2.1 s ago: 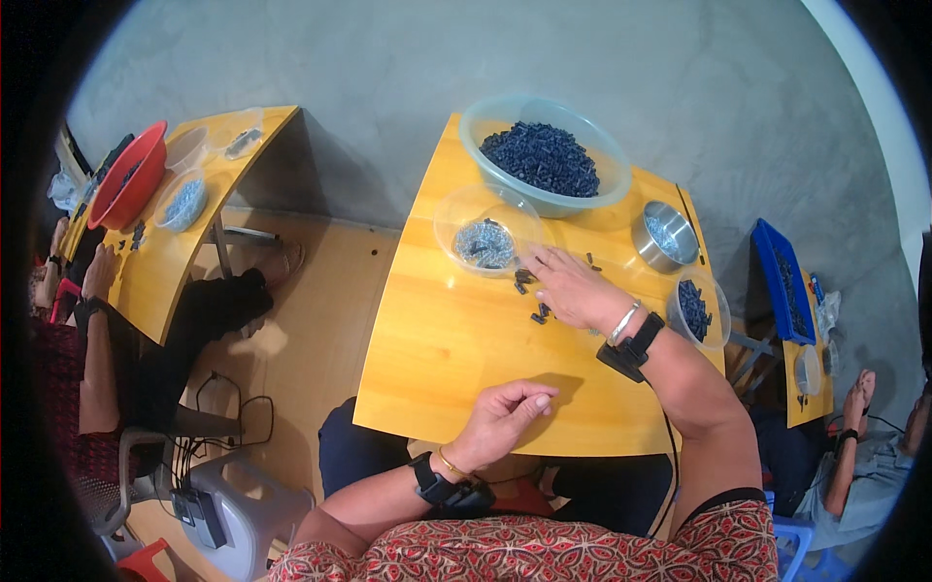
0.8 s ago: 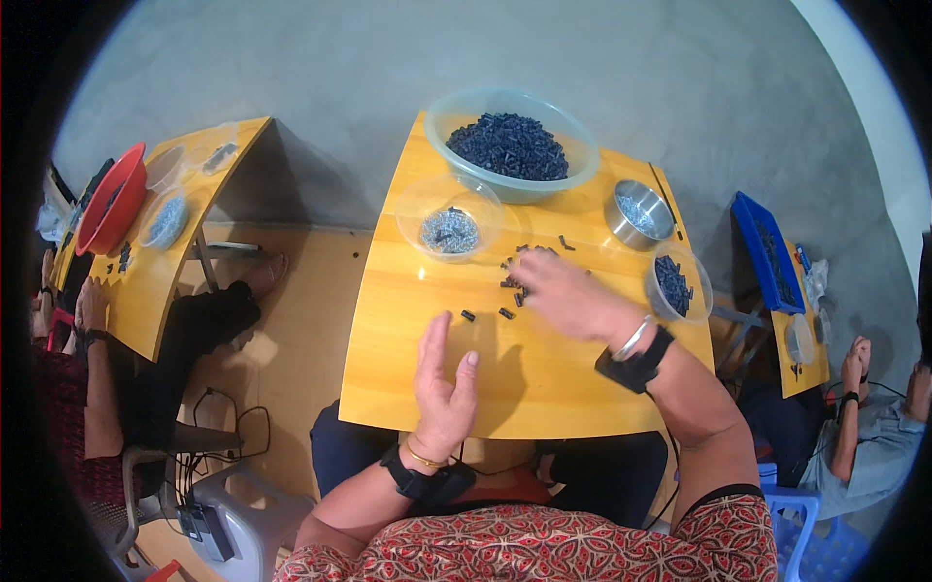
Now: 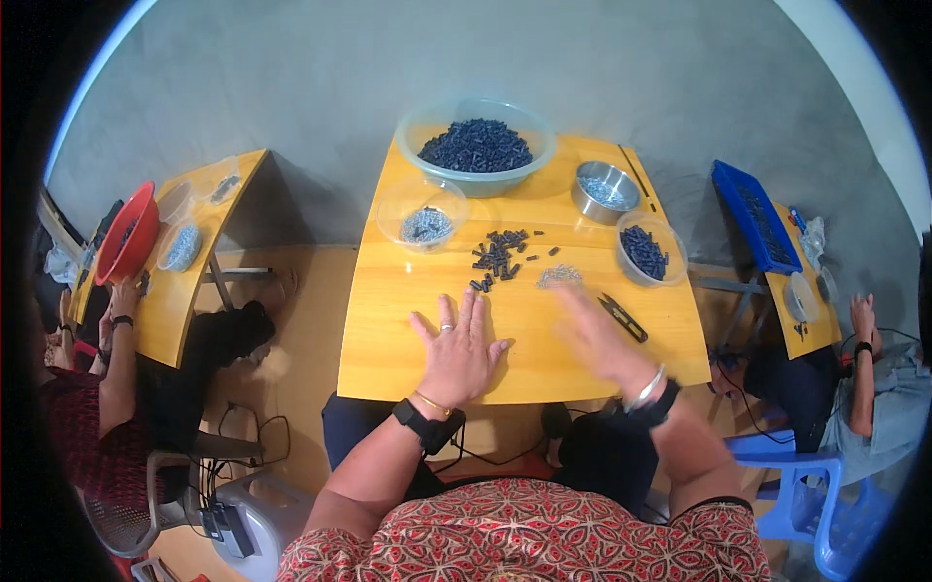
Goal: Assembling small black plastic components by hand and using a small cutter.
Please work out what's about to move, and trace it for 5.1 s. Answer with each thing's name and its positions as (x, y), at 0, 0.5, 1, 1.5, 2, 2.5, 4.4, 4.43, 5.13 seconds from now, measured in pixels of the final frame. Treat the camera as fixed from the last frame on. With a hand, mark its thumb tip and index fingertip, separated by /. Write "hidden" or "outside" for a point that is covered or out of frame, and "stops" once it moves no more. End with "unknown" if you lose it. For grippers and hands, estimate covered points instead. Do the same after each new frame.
left hand: (501, 345)/(475, 301) (499, 334)/(479, 294) (500, 328)/(480, 289) (500, 333)/(479, 293) (497, 354)/(480, 310) (491, 371)/(485, 329) (491, 365)/(481, 320) (491, 365)/(481, 320) (462, 323)/(462, 309)
right hand: (556, 328)/(553, 284) (553, 366)/(550, 342) (552, 362)/(549, 342) (550, 365)/(547, 344) (559, 362)/(555, 344) (584, 290)/(585, 289) (572, 352)/(573, 343) (570, 352)/(571, 345) (555, 347)/(552, 338)

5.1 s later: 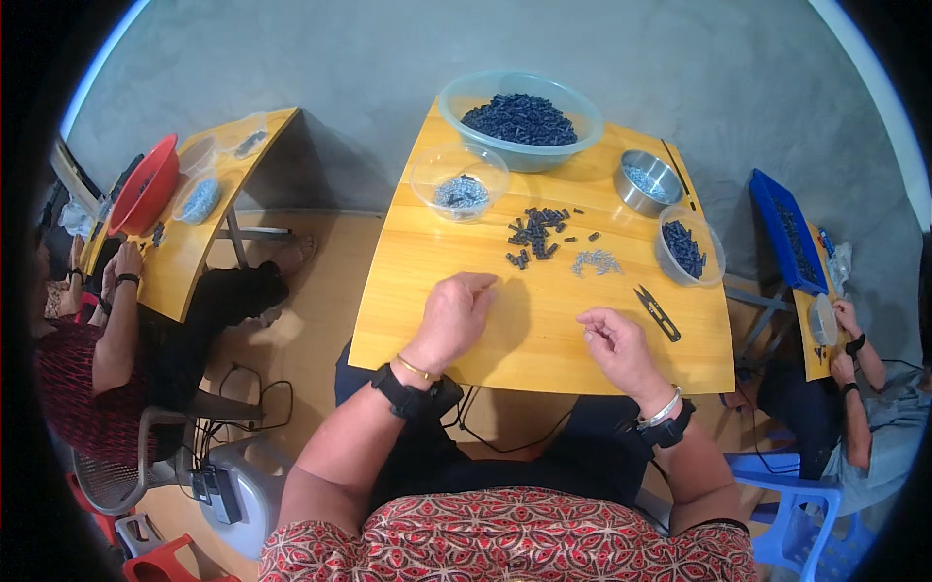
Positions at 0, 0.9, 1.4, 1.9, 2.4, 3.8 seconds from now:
black plastic sleeve: hidden (524, 258) (519, 333) (531, 350) (534, 350) (526, 346)
small metal spring: hidden hidden (595, 347) (544, 351) (543, 350) hidden
left hand: (491, 301)/(492, 286) (509, 272)/(514, 268) (506, 336)/(523, 328) (514, 347)/(530, 347) (516, 346)/(531, 354) (509, 346)/(523, 346)
right hand: (585, 337)/(583, 327) (604, 335)/(605, 329) (605, 337)/(603, 330) (554, 351)/(557, 342) (548, 351)/(553, 349) (546, 360)/(540, 347)

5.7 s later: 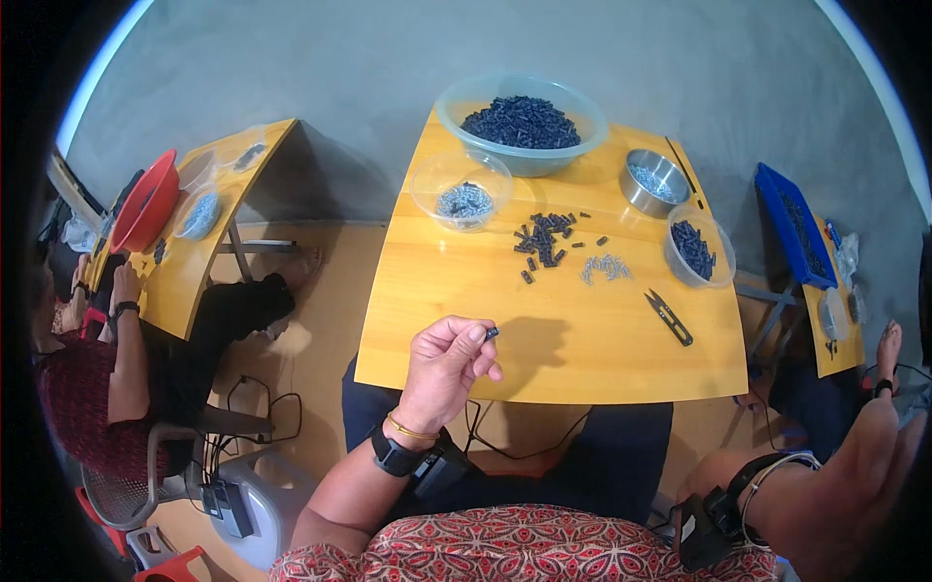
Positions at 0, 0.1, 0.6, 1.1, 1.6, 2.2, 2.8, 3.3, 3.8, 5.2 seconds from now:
black plastic sleeve: (491, 333) (491, 332) (501, 322) (494, 321) (501, 327) (518, 357) (521, 363) (523, 368) (525, 371) (489, 317)
narrow black plastic insert: (578, 244) (578, 244) (578, 244) (575, 249) (565, 284) (544, 353) (539, 363) (534, 368) (531, 372) hidden
left hand: (470, 330)/(485, 329) (472, 329)/(487, 327) (484, 324)/(498, 316) (480, 326)/(495, 317) (486, 331)/(504, 321) (502, 361)/(518, 352) (506, 366)/(522, 357) (507, 370)/(521, 362) (511, 374)/(523, 368) (478, 320)/(490, 314)

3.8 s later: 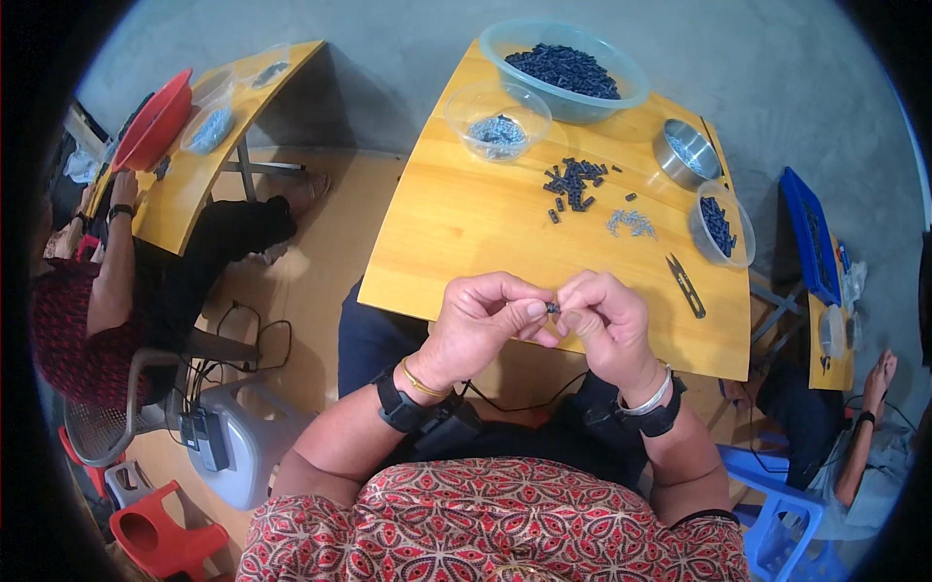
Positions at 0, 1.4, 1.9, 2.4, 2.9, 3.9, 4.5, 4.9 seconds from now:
black plastic sleeve: (550, 307) (514, 248) (523, 253) (524, 256) (524, 254) (525, 250) (529, 257) (533, 260)
narrow black plastic insert: hidden hidden hidden hidden hidden (563, 233) (543, 259) (542, 263)
left hand: (535, 308)/(549, 304) (502, 250)/(515, 246) (510, 256)/(521, 250) (512, 258)/(524, 251) unknown
right hand: (562, 312)/(569, 316) (603, 249)/(602, 248) (618, 198)/(615, 195) (592, 202)/(590, 196) (565, 200)/(566, 198) (570, 241)/(575, 236) (547, 270)/(552, 264) (548, 272)/(552, 267)

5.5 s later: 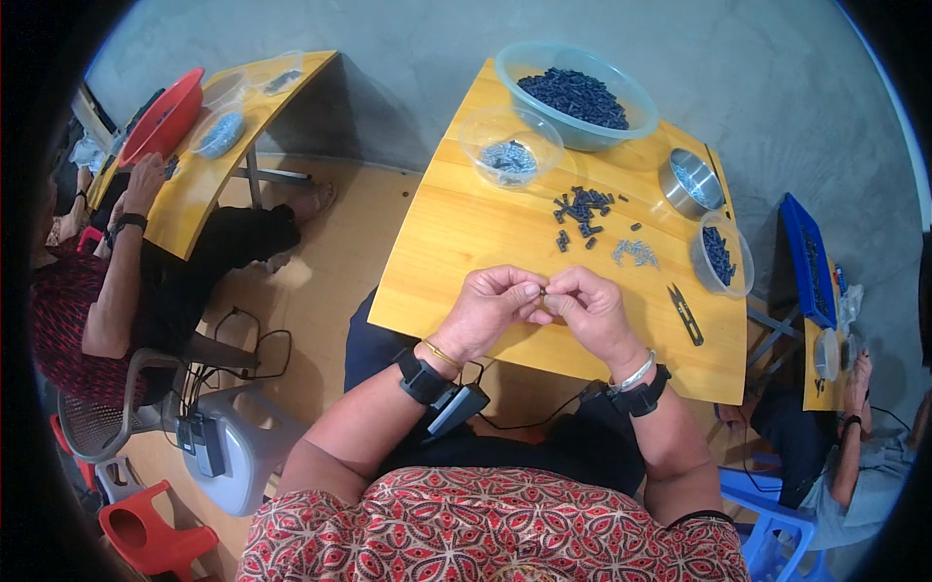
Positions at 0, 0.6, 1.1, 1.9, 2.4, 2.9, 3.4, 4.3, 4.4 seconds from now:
black plastic sleeve: (542, 291) (549, 298) (562, 311) hidden hidden hidden hidden (579, 300) (578, 301)
left hand: (531, 290)/(544, 289) (536, 294)/(545, 287) (555, 314)/(559, 307) (550, 319)/(551, 318) (551, 314)/(548, 316) (556, 320)/(552, 320) (555, 323)/(549, 324) (564, 303)/(572, 310) (562, 302)/(571, 309)
right hand: (549, 300)/(551, 299) (554, 308)/(555, 303) (570, 317)/(570, 320) (560, 278)/(553, 278) (561, 282)/(555, 281) (564, 271)/(555, 268) (560, 270)/(557, 276) (587, 307)/(590, 299) (587, 307)/(589, 301)

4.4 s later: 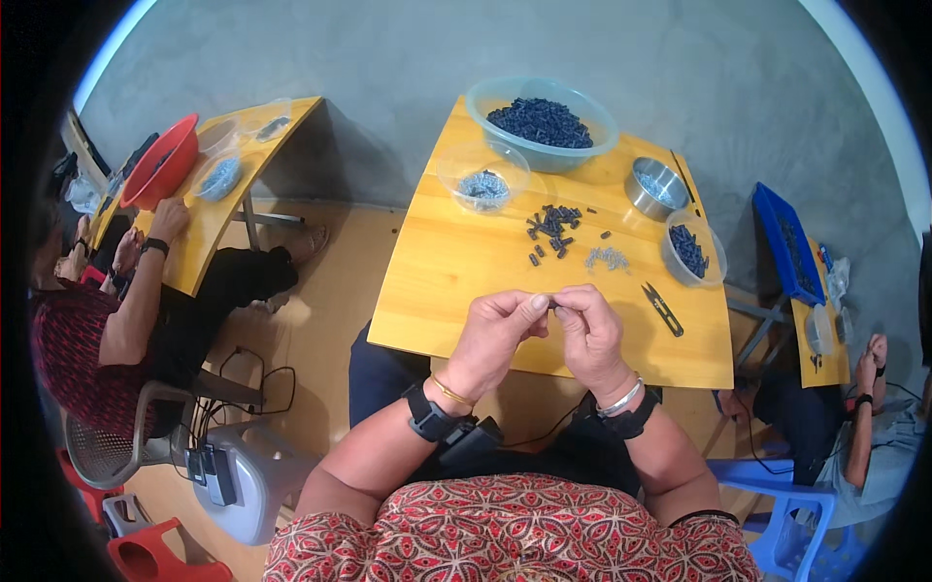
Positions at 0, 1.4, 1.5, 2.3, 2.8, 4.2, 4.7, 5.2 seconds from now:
black plastic sleeve: (604, 234) (604, 234) (604, 234) (604, 234) (604, 237) (517, 298) (518, 301) (533, 319)
small metal spring: hidden hidden hidden hidden hidden hidden (575, 293) (562, 314)
left hand: (537, 304)/(546, 311) (534, 317)/(543, 307) (535, 318)/(544, 307) (530, 312)/(541, 307) (513, 304)/(526, 298) (508, 299)/(522, 302) (509, 302)/(522, 298) (521, 317)/(539, 318)
right hand: (561, 307)/(561, 301) (570, 319)/(570, 308) (569, 319)/(569, 307) (702, 259)/(700, 250) (610, 238)/(607, 234) (593, 282)/(596, 279) (578, 293)/(573, 289) (573, 317)/(571, 306)

